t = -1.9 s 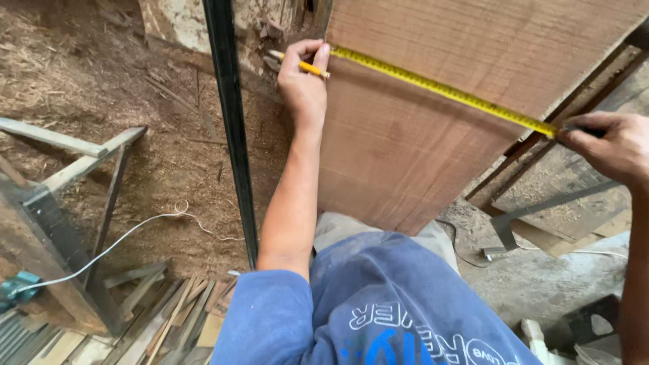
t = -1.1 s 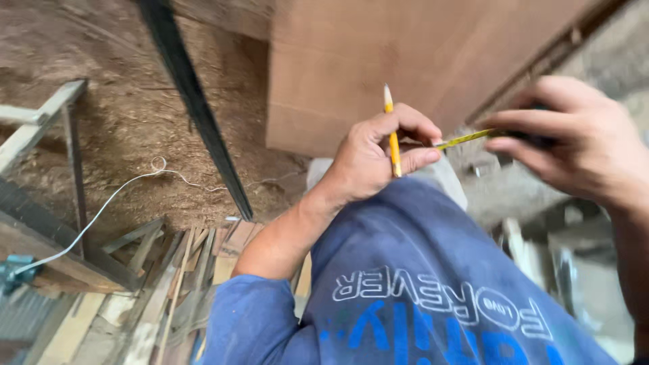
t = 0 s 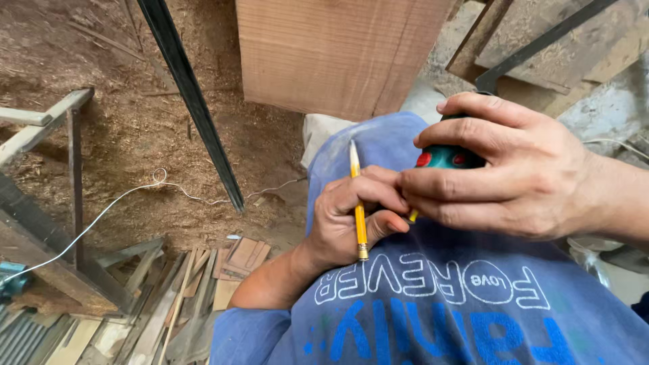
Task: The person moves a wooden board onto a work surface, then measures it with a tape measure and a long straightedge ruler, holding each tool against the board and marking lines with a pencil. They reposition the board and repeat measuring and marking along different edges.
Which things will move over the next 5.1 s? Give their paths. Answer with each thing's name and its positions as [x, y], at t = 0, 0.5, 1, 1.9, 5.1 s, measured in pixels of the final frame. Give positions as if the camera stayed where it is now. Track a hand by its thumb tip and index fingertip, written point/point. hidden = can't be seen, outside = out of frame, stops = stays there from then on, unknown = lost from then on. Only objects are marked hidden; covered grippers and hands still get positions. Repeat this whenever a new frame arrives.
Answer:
teal tape measure with yellow blade: [449, 159] [471, 191] [465, 194] outside hidden
yellow pencil: [359, 206] [384, 227] [380, 226] outside outside
left hand: [402, 227]/[398, 210] [430, 258]/[424, 244] [418, 256]/[406, 244] outside outside
right hand: [441, 212]/[417, 195] [489, 248]/[443, 221] [459, 252]/[432, 227] outside unknown

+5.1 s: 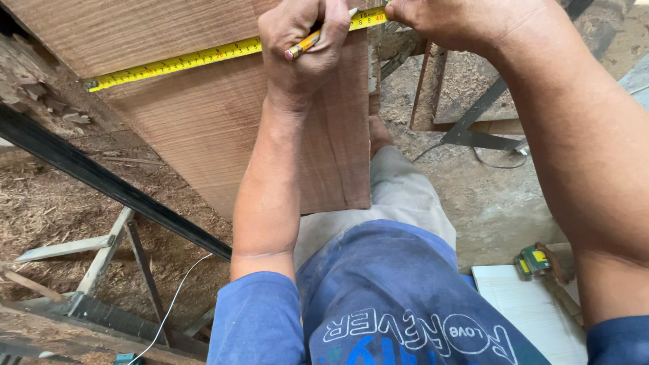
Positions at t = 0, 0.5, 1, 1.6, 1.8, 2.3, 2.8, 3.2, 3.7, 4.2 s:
teal tape measure with yellow blade: hidden [394, 12] [404, 3] [477, 177] [517, 223] [610, 252] outside outside hidden hidden
yellow pencil: [312, 39] [312, 36] [254, 76] [293, 250] [351, 225] [431, 235] [472, 154] outside hidden hidden
left hand: outside/[332, 22] outside/[325, 24] [258, 8]/[265, 26] [282, 235]/[280, 215] [357, 218]/[356, 202] [446, 234]/[441, 221] [566, 227]/[546, 222] outside unknown

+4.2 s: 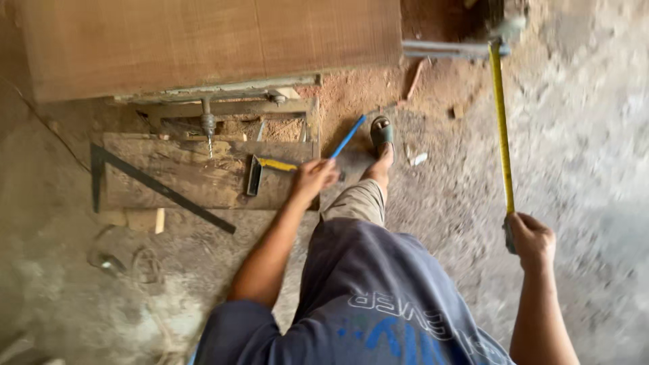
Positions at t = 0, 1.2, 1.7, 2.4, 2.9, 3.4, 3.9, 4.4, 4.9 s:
teal tape measure with yellow blade: [511, 234] outside outside outside outside outside outside outside [328, 0]
left hand: [335, 159]/[337, 165] [357, 150]/[347, 157] [352, 166]/[350, 164] [351, 157]/[349, 156] [351, 153]/[350, 154] [350, 153]/[350, 154] [350, 151]/[350, 152] [345, 159]/[341, 163] [351, 150]/[347, 150]
right hand: [512, 216]/[511, 218] outside [378, 4]/[378, 6] outside/[374, 8] outside/[376, 6] outside/[377, 5] [378, 1]/[377, 4] [376, 9]/[374, 5] outside

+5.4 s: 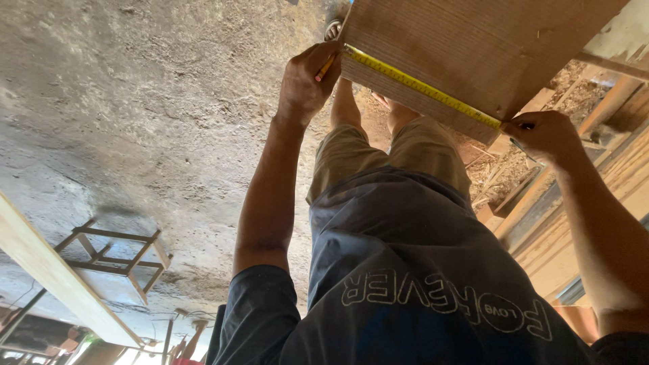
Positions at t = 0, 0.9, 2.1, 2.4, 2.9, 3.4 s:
teal tape measure with yellow blade: [522, 130] [576, 142] outside stops
yellow pencil: [326, 67] [294, 113] [356, 51] [489, 91] [403, 137] [326, 177]
left hand: [338, 58]/[339, 46] [303, 95]/[303, 83] [372, 33]/[372, 22] [517, 97]/[506, 89] outside [348, 197]/[348, 169]
right hand: [503, 128]/[510, 129] [525, 142]/[525, 141] outside outside/[640, 189] outside outside

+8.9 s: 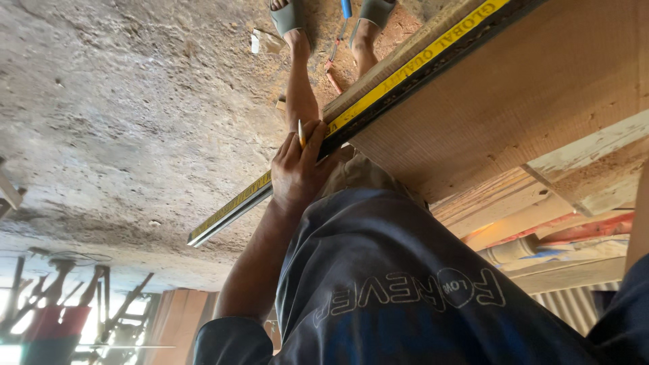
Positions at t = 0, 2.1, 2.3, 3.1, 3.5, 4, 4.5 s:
yellow pencil: [302, 135] hidden [250, 152] [356, 203] [424, 236] hidden hidden
long black and yellow straightedge: [416, 76] hidden hidden [428, 170] [473, 238] [388, 319] hidden
left hand: [342, 150]/[320, 124] [204, 189]/[204, 182] [255, 175]/[257, 161] [219, 232]/[210, 210] [430, 244]/[423, 222] [318, 252]/[333, 238] [110, 175]/[101, 174]

